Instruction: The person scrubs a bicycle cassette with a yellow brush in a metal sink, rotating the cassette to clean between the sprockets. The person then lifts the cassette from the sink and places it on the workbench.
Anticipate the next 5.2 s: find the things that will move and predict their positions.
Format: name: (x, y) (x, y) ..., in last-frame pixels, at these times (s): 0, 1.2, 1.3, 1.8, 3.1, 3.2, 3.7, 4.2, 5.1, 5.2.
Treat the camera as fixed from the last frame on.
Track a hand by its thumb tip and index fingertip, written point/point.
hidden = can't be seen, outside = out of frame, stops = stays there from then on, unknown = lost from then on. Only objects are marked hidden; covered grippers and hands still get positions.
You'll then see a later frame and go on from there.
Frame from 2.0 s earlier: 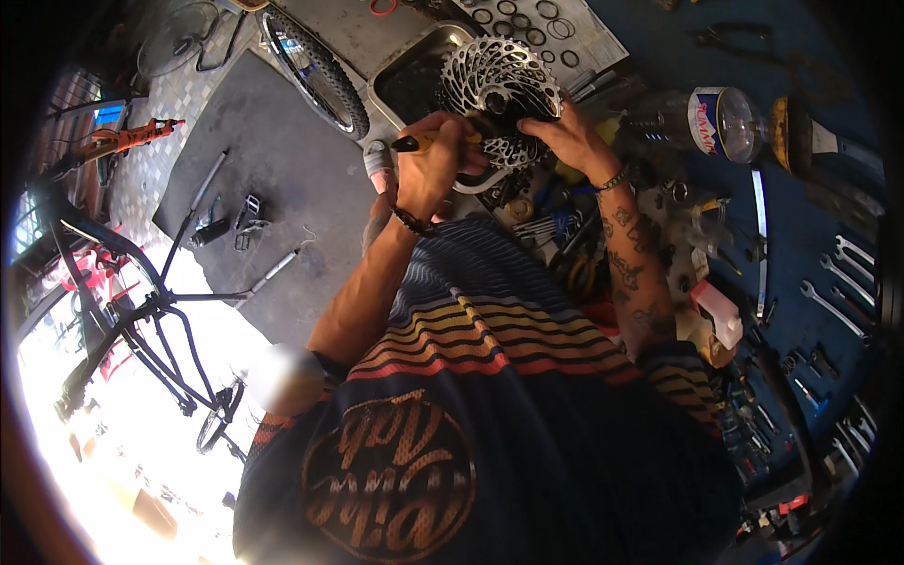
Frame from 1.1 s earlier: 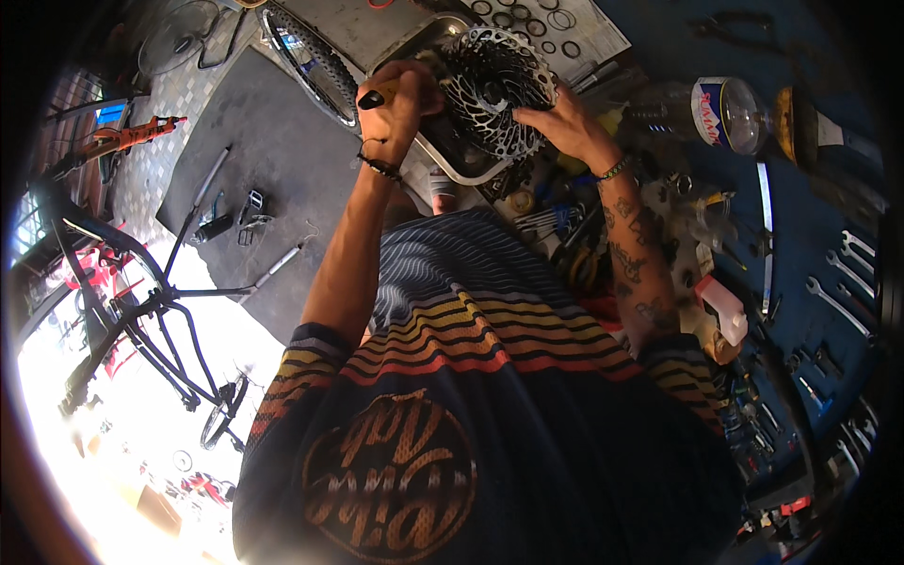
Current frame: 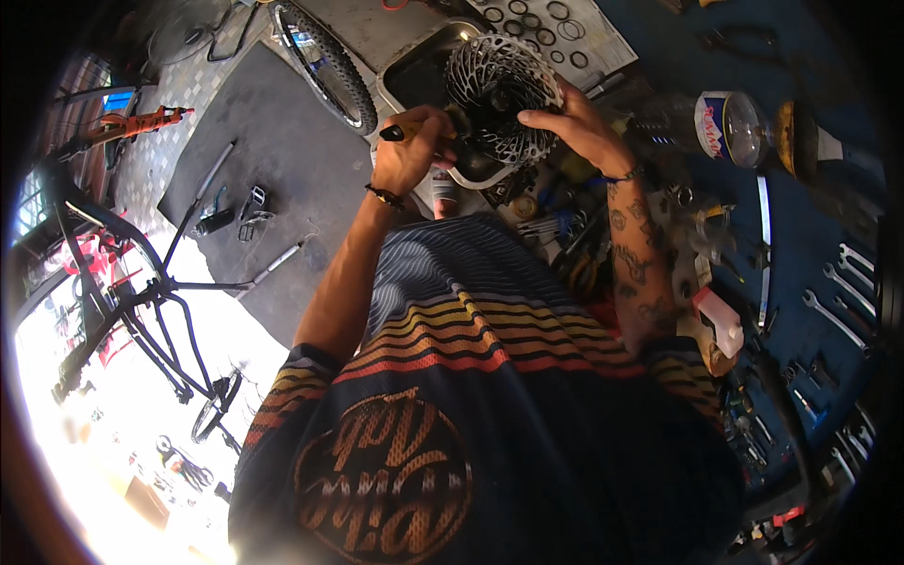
bicycle cassette: (503, 97) (510, 104) (509, 103) (510, 97) (507, 101) (508, 100) (513, 102) (504, 109) (513, 5) outside
yellow brush: (421, 127) (407, 90) (423, 121) (454, 133) (398, 100) (426, 132) (423, 92) (404, 59) (370, 78) (372, 76)
left hand: (434, 121)/(449, 130) (433, 82)/(446, 87) (447, 100)/(463, 107) (457, 112)/(475, 118) (417, 91)/(434, 94) (446, 113)/(462, 122) (443, 80)/(459, 86) (418, 38)/(437, 48) (387, 101)/(390, 55) (385, 100)/(391, 54)
right hand: (519, 112)/(517, 86) (541, 126)/(523, 111) (534, 128)/(525, 114) (532, 125)/(530, 108) (541, 127)/(515, 111) (536, 127)/(519, 109) (521, 127)/(529, 103) (517, 122)/(533, 91) (547, 16)/(540, 13) outside

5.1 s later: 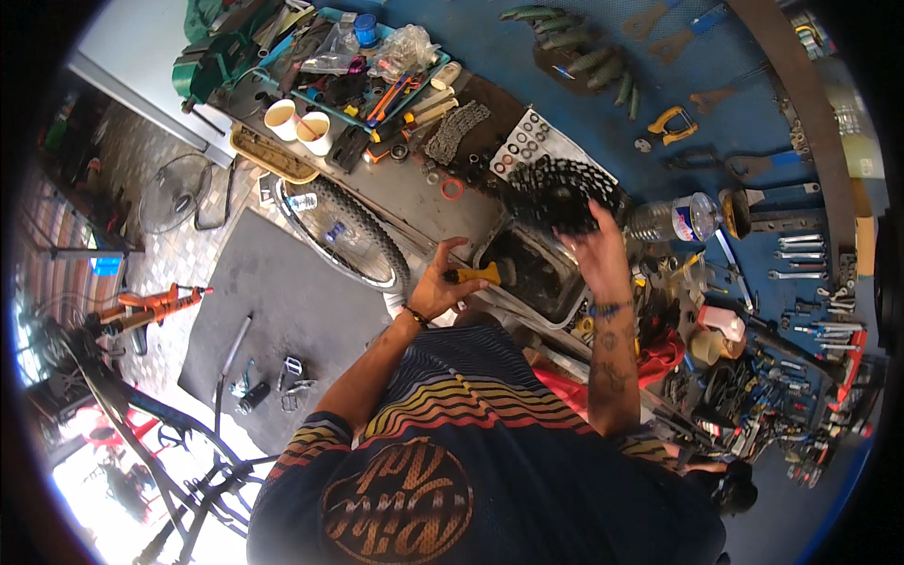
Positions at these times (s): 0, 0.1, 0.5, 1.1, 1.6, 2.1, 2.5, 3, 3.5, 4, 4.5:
bicycle cassette: (561, 195) (542, 163) (494, 76) (498, 68) (502, 75) (502, 70) (502, 71) (499, 70) (471, 57) (452, 97) (496, 87)
yellow brush: (480, 274) (478, 271) (479, 271) (482, 271) (472, 273) (461, 273) hidden hidden hidden (481, 268) (481, 268)
left hand: (484, 284)/(465, 242) (479, 283)/(462, 240) (469, 294)/(461, 248) (462, 283)/(461, 242) (458, 280)/(456, 248) (453, 280)/(452, 254) (453, 277)/(452, 252) (432, 248)/(433, 235) (409, 245)/(411, 240) (439, 94)/(432, 107) (471, 65)/(467, 73)
right hand: (589, 203)/(577, 196) (573, 169)/(562, 165) (528, 64)/(517, 83) (532, 54)/(519, 72) (525, 94)/(506, 87) (503, 88)/(494, 86) (500, 92)/(492, 90) (494, 76)/(479, 73) (474, 64)/(471, 67) (460, 90)/(464, 100) (502, 70)/(500, 80)

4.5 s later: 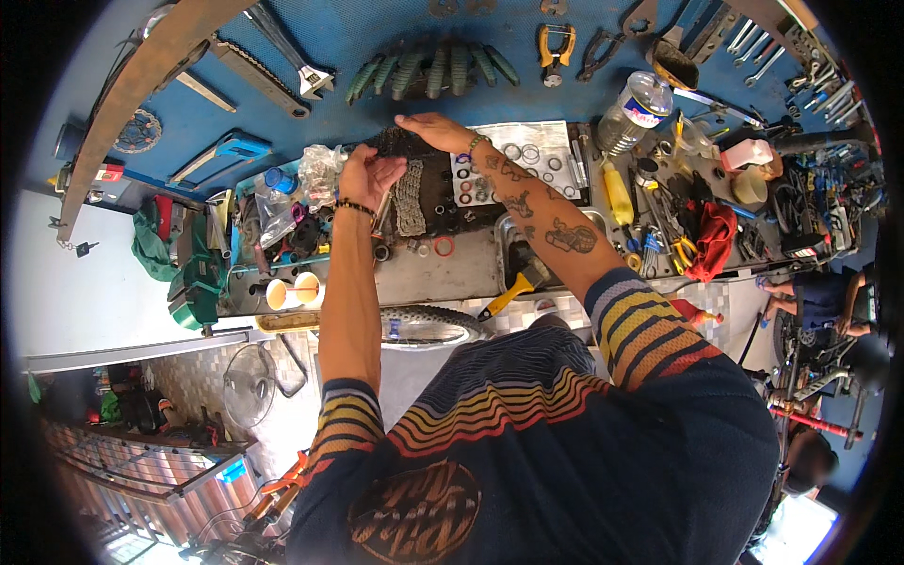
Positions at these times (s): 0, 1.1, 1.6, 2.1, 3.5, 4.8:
bicycle cassette: (403, 144) (418, 130) stops
red rag: (712, 240) (712, 240) (714, 217) (744, 240) (801, 274) (758, 266)
left hand: (371, 145)/(374, 152) (369, 234)/(383, 227) (375, 280)/(392, 265) (730, 302)/(724, 238) (814, 274)/(805, 230) (755, 257)/(745, 248)
right hand: (396, 125)/(405, 130) (447, 143)/(460, 120) (703, 212)/(733, 211) (767, 244)/(757, 215) (802, 254)/(795, 229) (733, 275)/(737, 255)

